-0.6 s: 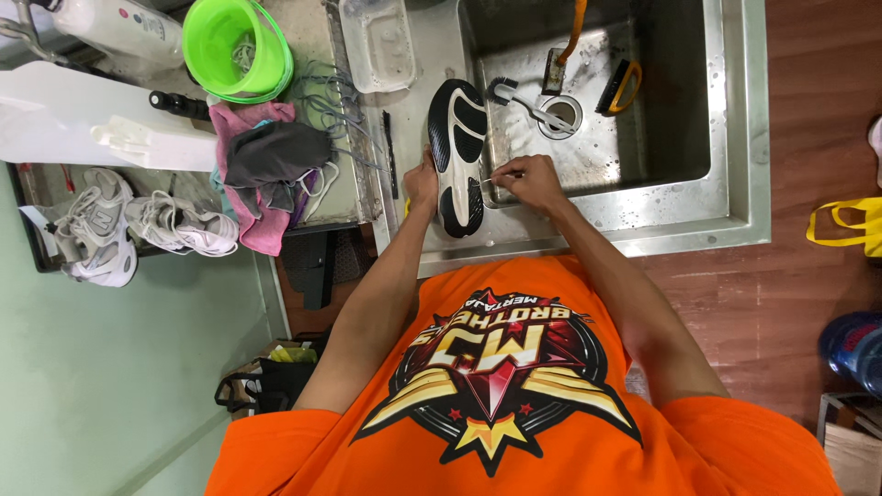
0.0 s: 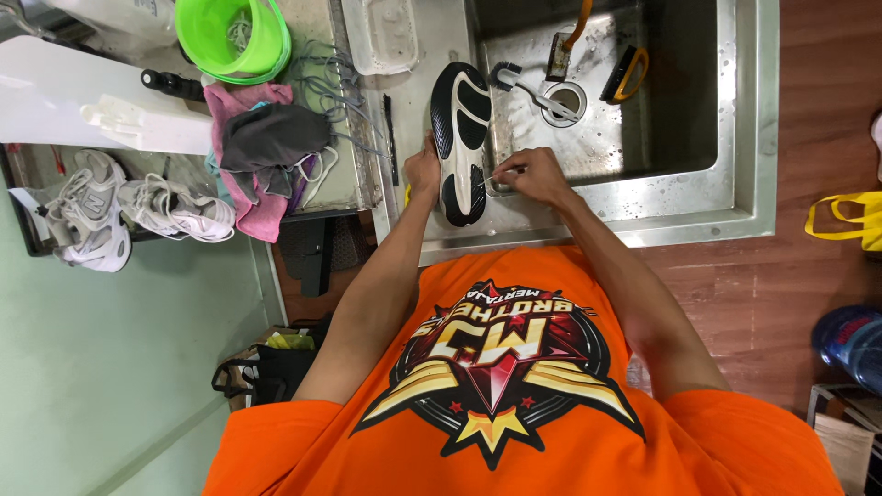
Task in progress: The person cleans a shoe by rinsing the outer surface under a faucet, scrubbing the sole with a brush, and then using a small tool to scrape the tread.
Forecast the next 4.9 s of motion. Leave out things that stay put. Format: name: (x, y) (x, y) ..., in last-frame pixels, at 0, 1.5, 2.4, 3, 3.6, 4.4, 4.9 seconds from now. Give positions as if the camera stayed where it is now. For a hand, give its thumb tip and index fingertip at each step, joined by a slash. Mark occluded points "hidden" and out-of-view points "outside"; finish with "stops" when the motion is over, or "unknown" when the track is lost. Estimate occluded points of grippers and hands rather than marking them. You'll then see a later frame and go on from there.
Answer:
thin metal scraping pick: (489, 179) (498, 161) (492, 173) (489, 175) (502, 163) (489, 169) (492, 168)
right hand: (497, 181)/(495, 172) (502, 162)/(500, 160) (501, 167)/(497, 166) (494, 172)/(491, 170) (505, 160)/(502, 158) (499, 165)/(496, 163) (499, 164)/(496, 165)

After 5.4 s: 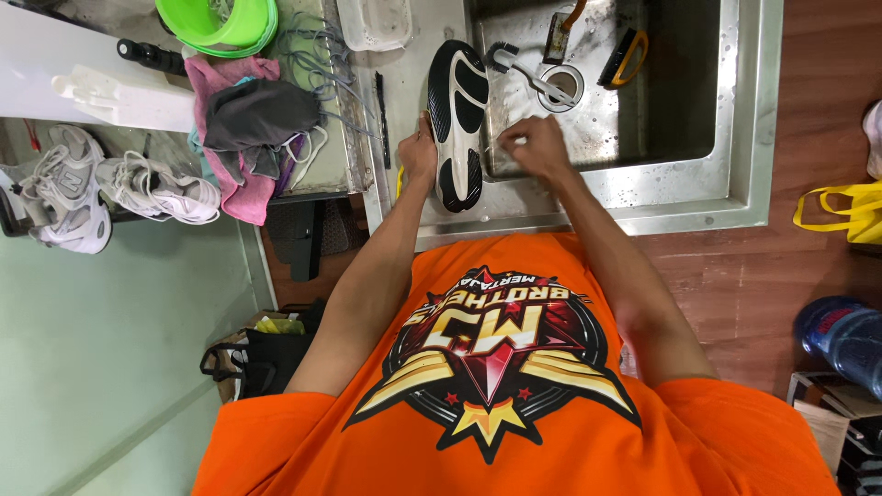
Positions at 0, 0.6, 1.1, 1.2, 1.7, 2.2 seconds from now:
thin metal scraping pick: (495, 145) (487, 158) (487, 152) (492, 146) (479, 158) (482, 159)
right hand: (500, 144)/(495, 143) (497, 153)/(493, 151) (491, 150)/(489, 147) (496, 146)/(493, 142) (486, 159)/(484, 152) (489, 157)/(486, 151)

